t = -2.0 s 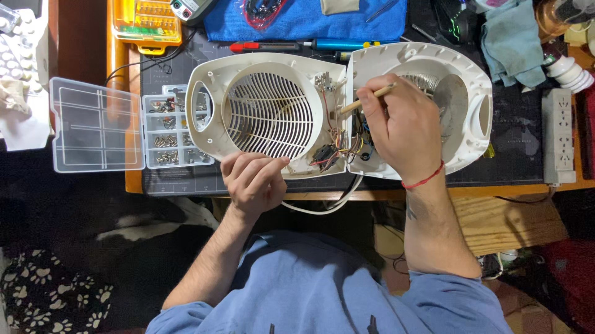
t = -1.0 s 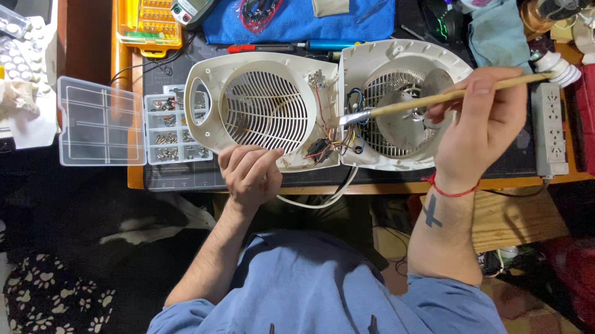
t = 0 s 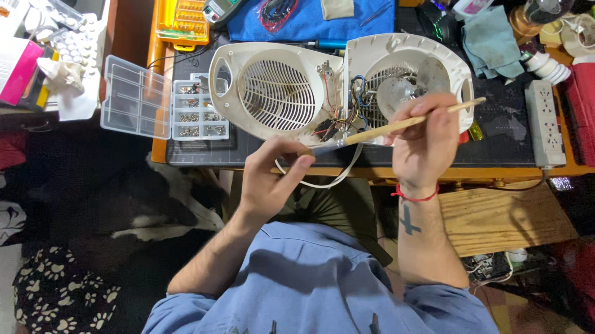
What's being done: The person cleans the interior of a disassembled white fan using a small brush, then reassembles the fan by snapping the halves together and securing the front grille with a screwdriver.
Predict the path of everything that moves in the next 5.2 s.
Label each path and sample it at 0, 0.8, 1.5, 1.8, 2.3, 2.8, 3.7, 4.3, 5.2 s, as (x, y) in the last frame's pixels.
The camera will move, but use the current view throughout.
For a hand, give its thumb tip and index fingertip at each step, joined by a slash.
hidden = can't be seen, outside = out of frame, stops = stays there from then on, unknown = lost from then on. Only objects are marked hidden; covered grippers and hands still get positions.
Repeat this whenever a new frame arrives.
wooden-handled paintbrush: (396, 125) (397, 145) (417, 147) (413, 145) (413, 140) (424, 124) (377, 99) (343, 111) (328, 105)
left hand: (311, 157)/(311, 151) (308, 153)/(304, 151) (299, 155)/(301, 157) (282, 157)/(303, 164) (296, 155)/(296, 150) (283, 135)/(292, 128) stops
right hand: (444, 107)/(420, 111) (366, 151)/(358, 142) (381, 155)/(376, 147) (378, 154)/(373, 146) (379, 149)/(378, 139) (394, 126)/(385, 119) (372, 96)/(360, 89) (332, 110)/(327, 107) (319, 106)/(318, 104)

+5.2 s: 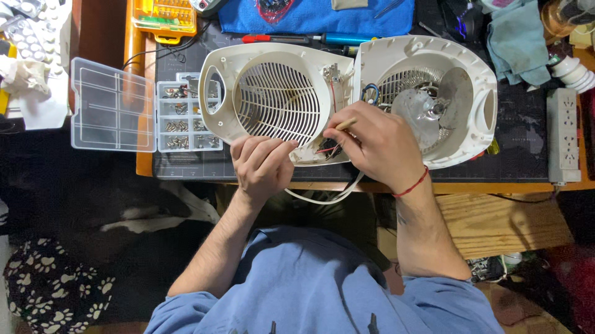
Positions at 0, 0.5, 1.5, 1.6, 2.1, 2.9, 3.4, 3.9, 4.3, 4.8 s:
wooden-handled paintbrush: (338, 128) (343, 131) (342, 129) (338, 126) (328, 123) (338, 124) (354, 120) (325, 149) (352, 131) (399, 128)
right hand: (328, 129)/(327, 126) (329, 132)/(328, 134) (328, 131)/(329, 134) (328, 126)/(330, 127) (320, 124)/(324, 126) (326, 128)/(324, 129) (340, 123)/(342, 121) (315, 152)/(312, 154) (335, 142)/(334, 137) (396, 121)/(392, 120)

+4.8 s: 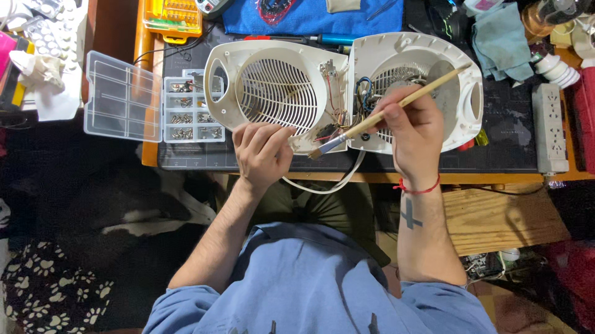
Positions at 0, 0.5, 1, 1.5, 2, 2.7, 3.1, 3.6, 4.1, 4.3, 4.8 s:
wooden-handled paintbrush: (389, 110) (406, 126) (404, 145) (412, 164) (405, 159) (419, 152) (420, 154) (417, 164) (421, 163) (422, 166) (424, 158)
left hand: (283, 138)/(293, 130) (306, 166)/(304, 148) (315, 173)/(311, 168) (314, 175)/(312, 171) (310, 179)/(310, 178) (297, 189)/(312, 195) (302, 190)/(307, 194) (318, 187)/(319, 185) (318, 187)/(318, 187) (320, 191)/(318, 190) (307, 177)/(309, 178)
right hand: (385, 103)/(383, 104) (418, 118)/(410, 116) (407, 147)/(397, 135) (383, 172)/(372, 156) (386, 165)/(372, 155) (402, 159)/(389, 153) (402, 161)/(388, 155) (387, 172)/(376, 163) (393, 173)/(383, 167) (397, 176)/(383, 166) (400, 168)/(388, 159)

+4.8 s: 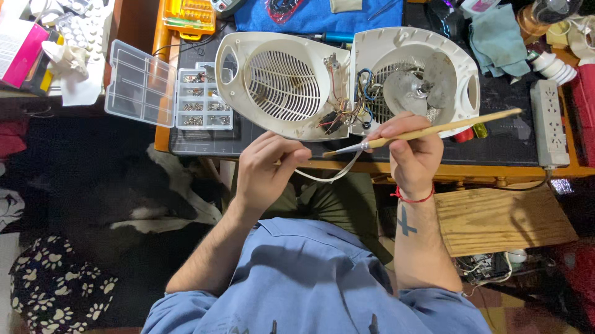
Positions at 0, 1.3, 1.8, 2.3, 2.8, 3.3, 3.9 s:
wooden-handled paintbrush: (420, 133) (414, 116) (330, 89) (278, 67) (277, 65) (277, 61) (273, 58)
left hand: (309, 148)/(310, 150) (298, 133)/(308, 135) (280, 126)/(291, 118) stops
right hand: (397, 142)/(386, 136) (413, 115)/(414, 110) (331, 86)/(332, 79) (271, 65)/(272, 61) (266, 61)/(269, 63) (262, 60)/(270, 68) (262, 55)/(269, 59)

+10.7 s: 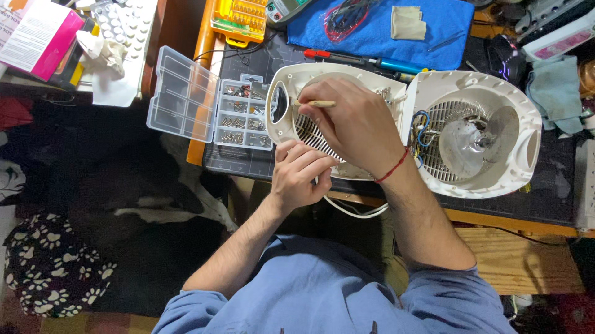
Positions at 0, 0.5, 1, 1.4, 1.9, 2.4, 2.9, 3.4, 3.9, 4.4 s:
wooden-handled paintbrush: (312, 104) (323, 107) (320, 114) (311, 122) (314, 119) (331, 119) (379, 125) (456, 167) (488, 204) (500, 206)
left hand: (331, 168)/(336, 164) (332, 168)/(335, 164) (331, 168)/(334, 164) (330, 167)/(326, 169) (330, 166)/(329, 166) (328, 174)/(335, 168) (329, 182)/(335, 172) (342, 188)/(352, 176) (387, 217)/(389, 209) (388, 231)/(387, 222)
right hand: (305, 102)/(300, 100) (312, 111)/(310, 112) (313, 115)/(308, 115) (303, 122)/(301, 119) (305, 122)/(301, 120) (317, 122)/(312, 119) (367, 128)/(360, 125) (484, 162)/(455, 161) (486, 205)/(454, 191) (484, 210)/(441, 204)

